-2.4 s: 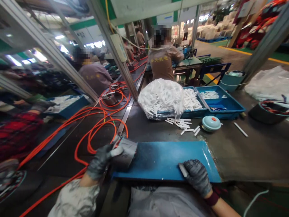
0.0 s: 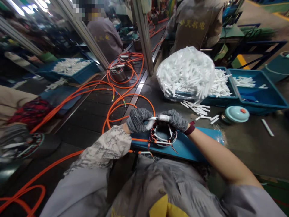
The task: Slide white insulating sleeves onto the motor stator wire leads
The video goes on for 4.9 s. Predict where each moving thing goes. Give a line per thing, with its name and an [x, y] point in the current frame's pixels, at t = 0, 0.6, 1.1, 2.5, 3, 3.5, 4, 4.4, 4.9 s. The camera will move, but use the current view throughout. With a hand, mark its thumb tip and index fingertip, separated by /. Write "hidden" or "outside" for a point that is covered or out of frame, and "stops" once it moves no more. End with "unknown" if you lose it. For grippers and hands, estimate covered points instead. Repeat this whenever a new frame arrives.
motor stator with orange leads: [163, 134] [164, 133] [164, 134] [161, 123] stops
white insulating sleeve: hidden hidden hidden [198, 111] [182, 125] [170, 121] [171, 122] [166, 122] [170, 120]
left hand: [153, 121]/[151, 120] [155, 121]/[150, 126] [155, 123]/[151, 121] [159, 128]/[162, 123] stops
right hand: [158, 118]/[159, 122] [159, 121]/[156, 121] [160, 121]/[160, 120] [199, 114]/[199, 111] [179, 128]/[180, 124] [171, 121]/[167, 118] [175, 123]/[168, 121] [168, 122]/[163, 121] [174, 122]/[174, 124]

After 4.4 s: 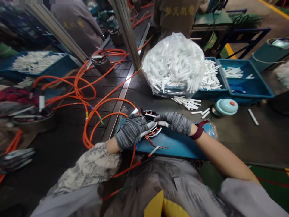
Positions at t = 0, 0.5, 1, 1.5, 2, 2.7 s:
white insulating sleeve: [156, 123] [160, 121] [161, 118] [165, 116] stops
white insulating sleeve: hidden hidden hidden [176, 101] [178, 126] [159, 137]
left hand: [148, 128]/[156, 124] [147, 129]/[154, 122] [148, 133]/[153, 125] [145, 145]/[148, 139] [148, 143]/[151, 136] [147, 154]/[152, 149]
right hand: [158, 123]/[153, 121] [165, 122]/[165, 124] [166, 113]/[161, 110] [175, 98]/[174, 99] [176, 128]/[175, 124] [162, 139]/[159, 137]

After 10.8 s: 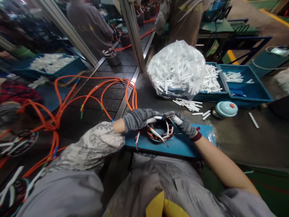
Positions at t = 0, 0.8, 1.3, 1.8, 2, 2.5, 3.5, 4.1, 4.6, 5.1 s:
motor stator with orange leads: [160, 130] [159, 133] [159, 133] [160, 133] [160, 133] [162, 133] [165, 123] [166, 125] stops
white insulating sleeve: hidden hidden hidden hidden hidden hidden [197, 114] [192, 124] [187, 125] [169, 128]
left hand: [155, 118]/[159, 114] [151, 124]/[152, 120] [153, 121]/[155, 120] [156, 121]/[155, 123] [156, 121]/[152, 123] [169, 128]/[164, 124] [163, 138]/[160, 127] [157, 137]/[162, 126] [158, 129]/[163, 125] [159, 132]/[162, 128]
right hand: [170, 117]/[163, 116] [159, 124]/[158, 123] [158, 121]/[158, 124] [161, 123]/[160, 124] [157, 122]/[158, 121] [169, 123]/[168, 122] [194, 116]/[194, 112] [190, 124]/[189, 121] [190, 127]/[187, 123] [174, 127]/[171, 124]

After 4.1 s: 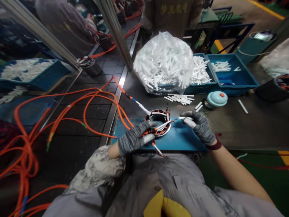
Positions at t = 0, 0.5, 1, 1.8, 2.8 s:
white insulating sleeve: [184, 118] [180, 120] [162, 126] [176, 121] [176, 121]
white insulating sleeve: [198, 105] [198, 105] [198, 105] [197, 106] [187, 120]
left hand: [151, 136]/[155, 124] [151, 128]/[156, 123] [153, 131]/[156, 126] [157, 140]/[156, 136] [160, 138]/[157, 136]
right hand: [183, 119]/[181, 116] [182, 122]/[179, 118] [167, 123]/[164, 121] [195, 111]/[192, 108] [188, 121]/[185, 119]

